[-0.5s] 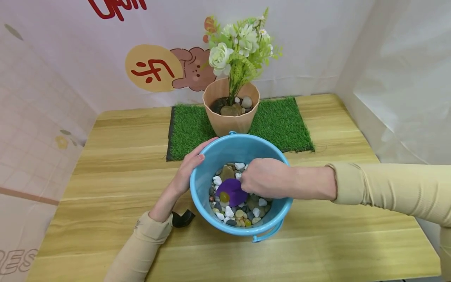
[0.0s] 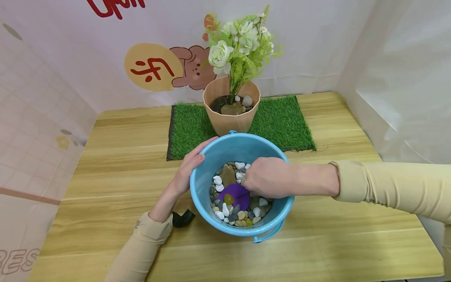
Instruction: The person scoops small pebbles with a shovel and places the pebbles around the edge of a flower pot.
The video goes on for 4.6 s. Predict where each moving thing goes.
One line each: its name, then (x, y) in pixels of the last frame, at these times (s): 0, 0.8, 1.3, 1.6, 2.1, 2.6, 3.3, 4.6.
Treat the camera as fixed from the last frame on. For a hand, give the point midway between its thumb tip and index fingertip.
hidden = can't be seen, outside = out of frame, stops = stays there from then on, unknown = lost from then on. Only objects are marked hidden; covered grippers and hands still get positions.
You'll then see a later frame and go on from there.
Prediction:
purple shovel with pink handle: (237, 196) (243, 192) (246, 187) (252, 180) (263, 155) (271, 118) (273, 94) (273, 96)
scoopful of small pebbles: (228, 208) (225, 202) (225, 197) (230, 189) (240, 160) (251, 118) (257, 94) (244, 107)
right hand: (256, 192) (267, 187) (267, 188) (271, 184) (278, 159) (286, 125) (285, 101) (292, 105)

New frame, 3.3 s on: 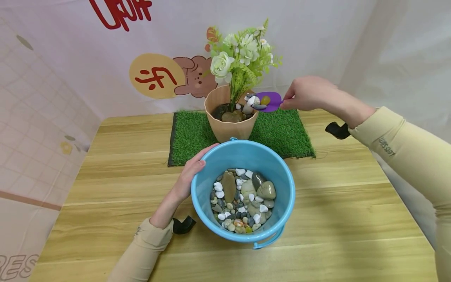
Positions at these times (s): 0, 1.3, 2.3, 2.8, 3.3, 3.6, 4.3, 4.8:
purple shovel with pink handle: (272, 102) (272, 103) (296, 142) (302, 154) (300, 160) (299, 164) stops
scoopful of small pebbles: (256, 102) (244, 114) stops
right hand: (284, 109) (291, 112) (314, 151) (319, 170) (316, 174) (313, 182) (304, 184) (304, 183)

